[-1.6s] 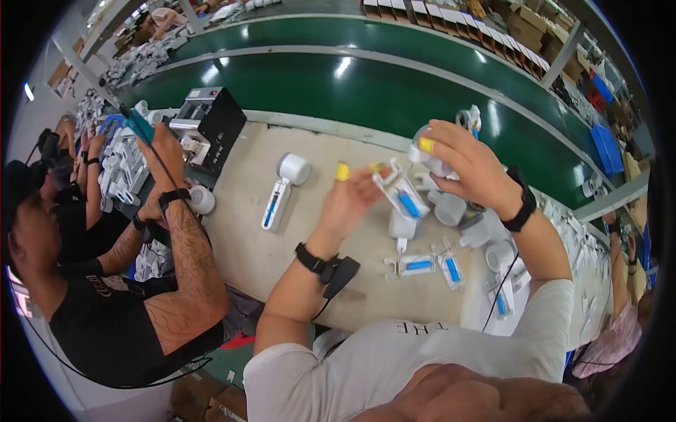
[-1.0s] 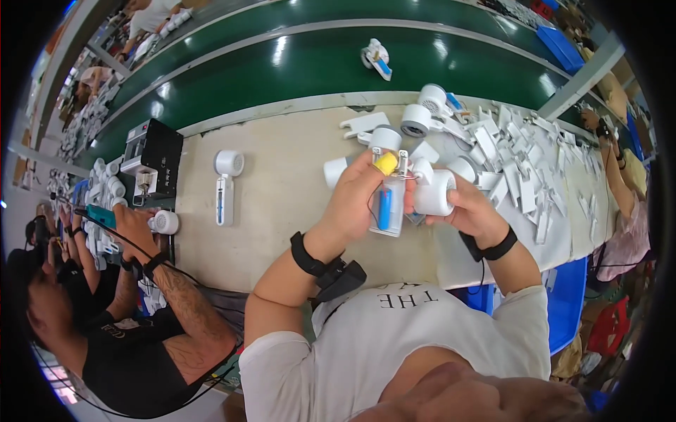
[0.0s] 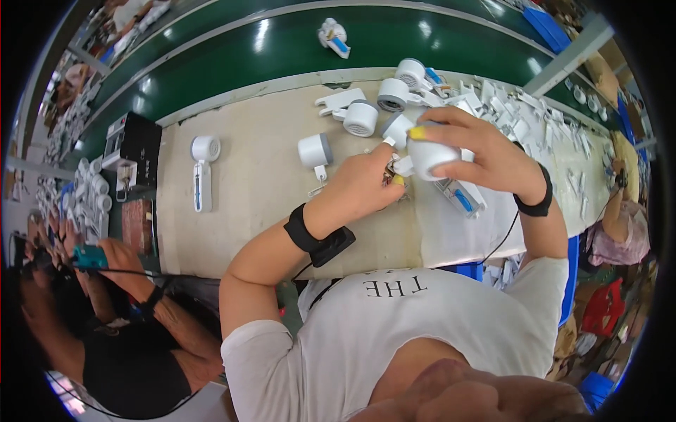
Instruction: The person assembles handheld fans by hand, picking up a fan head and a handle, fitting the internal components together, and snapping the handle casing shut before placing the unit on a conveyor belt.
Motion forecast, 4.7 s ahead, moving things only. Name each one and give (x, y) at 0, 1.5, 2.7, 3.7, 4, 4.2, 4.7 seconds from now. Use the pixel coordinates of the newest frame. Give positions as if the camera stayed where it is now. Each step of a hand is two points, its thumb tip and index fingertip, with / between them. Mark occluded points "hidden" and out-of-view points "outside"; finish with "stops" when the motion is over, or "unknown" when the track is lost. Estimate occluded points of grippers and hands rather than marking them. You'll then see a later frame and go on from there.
white handheld fan with blue battery: (428, 158) (364, 125) (346, 131) (343, 105) (315, 86) (250, 111) (208, 162)
white handheld fan with blue battery: (333, 35) (333, 35) (333, 35) (333, 35) (333, 35) (333, 35) (254, 52)
white plastic handle cover: hidden (441, 167) (425, 172) (415, 143) (378, 134) (272, 156) (244, 173)
left hand: (400, 187)/(391, 159) (387, 139)/(392, 123) (380, 149)/(380, 122) (381, 124)/(385, 98) (348, 109)/(355, 85) (259, 138)/(251, 126) (222, 175)/(196, 163)
right hand: (440, 174)/(422, 133) (436, 188)/(443, 141) (417, 197)/(423, 153) (425, 163)/(425, 157) (392, 157)/(409, 151) (330, 141)/(342, 128) (267, 69)/(278, 60)

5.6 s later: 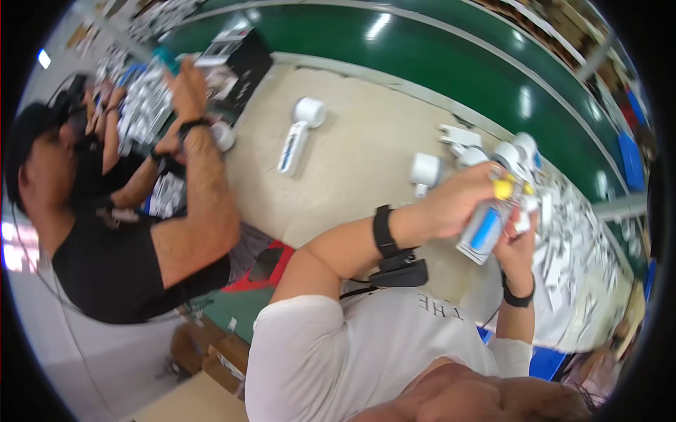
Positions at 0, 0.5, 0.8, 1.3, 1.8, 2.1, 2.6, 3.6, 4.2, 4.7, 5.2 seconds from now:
white handheld fan with blue battery: (501, 206) (513, 218) (514, 220) (485, 235) (473, 177) (473, 161) (489, 167) (488, 144) (333, 109) (331, 120) (331, 120)
white handheld fan with blue battery: (496, 189) (496, 189) (496, 189) (496, 189) (496, 189) (496, 189) (496, 189) (496, 189) (496, 189) (482, 190) (480, 244)
white plastic handle cover: hidden hidden hidden hidden (553, 290) (559, 281) (544, 253) (534, 217) (389, 167) (305, 147) (305, 147)
left hand: (496, 175)/(503, 174) (489, 213)/(493, 209) (486, 227)/(490, 212) (475, 252)/(479, 229) (489, 217)/(494, 216) (498, 203)/(502, 190) (503, 192)/(510, 187) (523, 185)/(523, 161) (323, 130)/(312, 112) (470, 197)/(481, 173) (494, 192)/(495, 196)
right hand: (485, 235)/(518, 190) (516, 229)/(540, 220) (516, 236)/(540, 220) (511, 257)/(515, 222) (541, 288)/(556, 275) (546, 293)/(553, 281) (529, 263)/(554, 242) (528, 238)/(525, 233) (484, 204)/(479, 192) (502, 200)/(508, 186) (505, 247)/(501, 210)

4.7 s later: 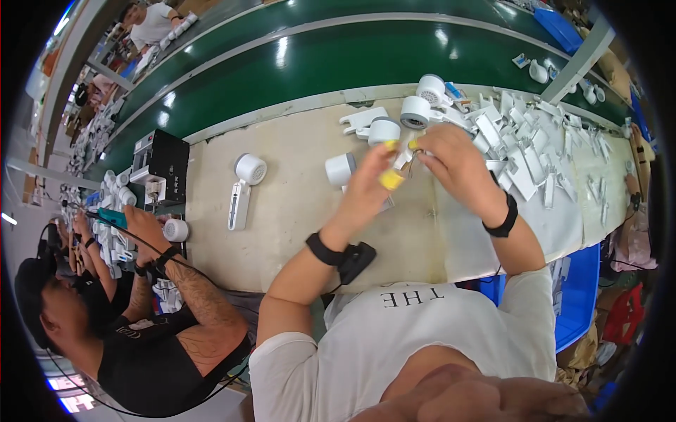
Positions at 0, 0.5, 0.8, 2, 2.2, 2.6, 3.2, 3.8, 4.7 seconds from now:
white handheld fan with blue battery: (407, 158) (435, 209) (467, 173) (462, 181) (464, 183) (421, 125) (404, 138) (389, 130) (251, 164)
white plastic handle cover: hidden hidden hidden hidden hidden (518, 173) (466, 168) (448, 164) hidden
left hand: (393, 174)/(391, 146) (414, 155)/(422, 157) (431, 184)/(434, 179) (443, 209)/(434, 191) (444, 206)/(443, 203) (425, 157)/(435, 148) (423, 155)/(424, 138) (404, 143)/(407, 123) (250, 188)/(237, 175)
right hand: (426, 158)/(422, 142) (450, 204)/(438, 165) (477, 189)/(478, 161) (471, 199)/(458, 160) (463, 200)/(465, 156) (515, 190)/(521, 164) (457, 189)/(466, 153) (451, 189)/(446, 169) (432, 224)/(427, 208)

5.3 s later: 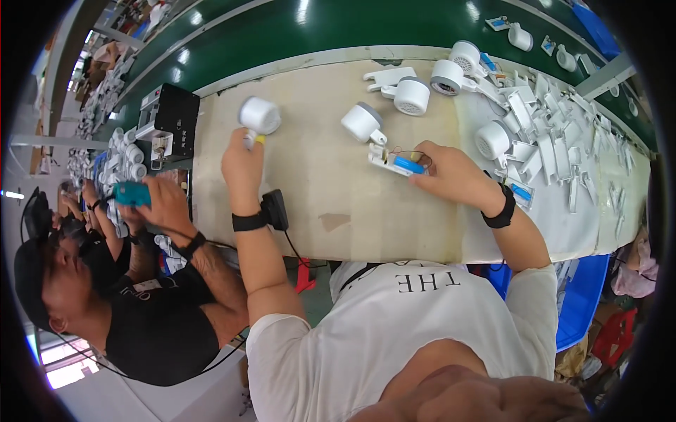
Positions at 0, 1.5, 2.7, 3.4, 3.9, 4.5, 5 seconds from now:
white handheld fan with blue battery: (258, 118) (272, 129) stops
white handheld fan with blue battery: (365, 127) (499, 151) (437, 109) (425, 98) (417, 90) (420, 103) (409, 95)
white plastic handle cover: hidden hidden (570, 155) (541, 139) (496, 133) (479, 132) (476, 135)
left hand: (255, 143)/(244, 134) (457, 174)/(460, 160) (443, 145)/(451, 137) unknown
right hand: (419, 184)/(418, 155) (498, 166)/(506, 148) (551, 156)/(564, 144) (544, 131)/(530, 115) (480, 150)/(494, 105) (469, 148)/(480, 107) (466, 138)/(486, 106)

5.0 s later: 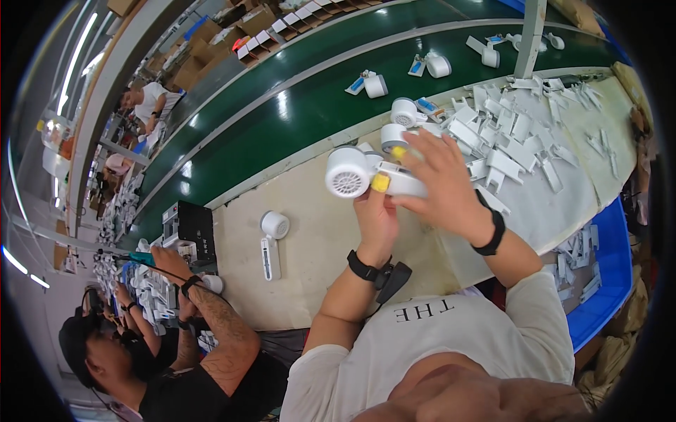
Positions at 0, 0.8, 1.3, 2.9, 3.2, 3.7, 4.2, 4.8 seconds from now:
white handheld fan with blue battery: (353, 174) (340, 192) (292, 231) stops
white handheld fan with blue battery: (374, 85) (374, 85) (345, 89) (413, 180) (412, 182) (410, 192) (457, 167) (383, 158)
white plastic handle cover: (404, 184) (351, 235) hidden (283, 263) stops
left hand: (379, 177)/(373, 159) (346, 215)/(340, 204) (304, 245)/(292, 233) (417, 195)/(418, 185) (419, 199)/(410, 192) (427, 217)/(417, 201) (437, 216)/(439, 209) (393, 183)/(401, 173)
right hand: (409, 187)/(411, 155) (391, 210)/(403, 203) (353, 99)/(362, 81) (464, 166)/(454, 154) (467, 169)/(454, 157) (456, 195)/(431, 166) (457, 199)/(441, 170) (487, 196)/(473, 174)

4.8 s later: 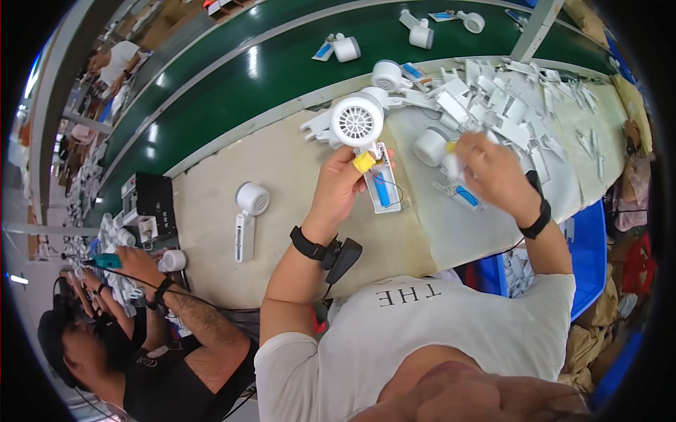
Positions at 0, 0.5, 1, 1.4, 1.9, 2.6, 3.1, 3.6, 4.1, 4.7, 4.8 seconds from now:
white handheld fan with blue battery: (359, 126) (300, 152) (323, 166) (333, 172) (326, 168) (331, 172) (334, 173) (335, 174) (305, 159) (313, 175) (308, 176)
white plastic handle cover: (452, 166) (398, 201) (375, 196) (374, 203) (373, 203) (377, 202) (379, 203) (379, 202) (390, 187) (362, 173) (356, 174)
left hand: (366, 151)/(375, 141) (336, 159)/(326, 134) (359, 176)/(345, 147) (359, 182)/(357, 158) (359, 182)/(355, 158) (364, 187)/(361, 163) (365, 187)/(363, 162) (366, 189)/(361, 161) (337, 169)/(342, 150) (346, 175)/(340, 156) (343, 172)/(336, 154)
right hand: (468, 174)/(455, 150) (414, 211)/(404, 187) (401, 200)/(388, 184) (401, 199)/(385, 187) (399, 201)/(385, 190) (401, 202)/(389, 192) (402, 201)/(392, 193) (403, 202)/(391, 192) (396, 205)/(389, 165) (370, 188)/(361, 152) (363, 189)/(355, 152)

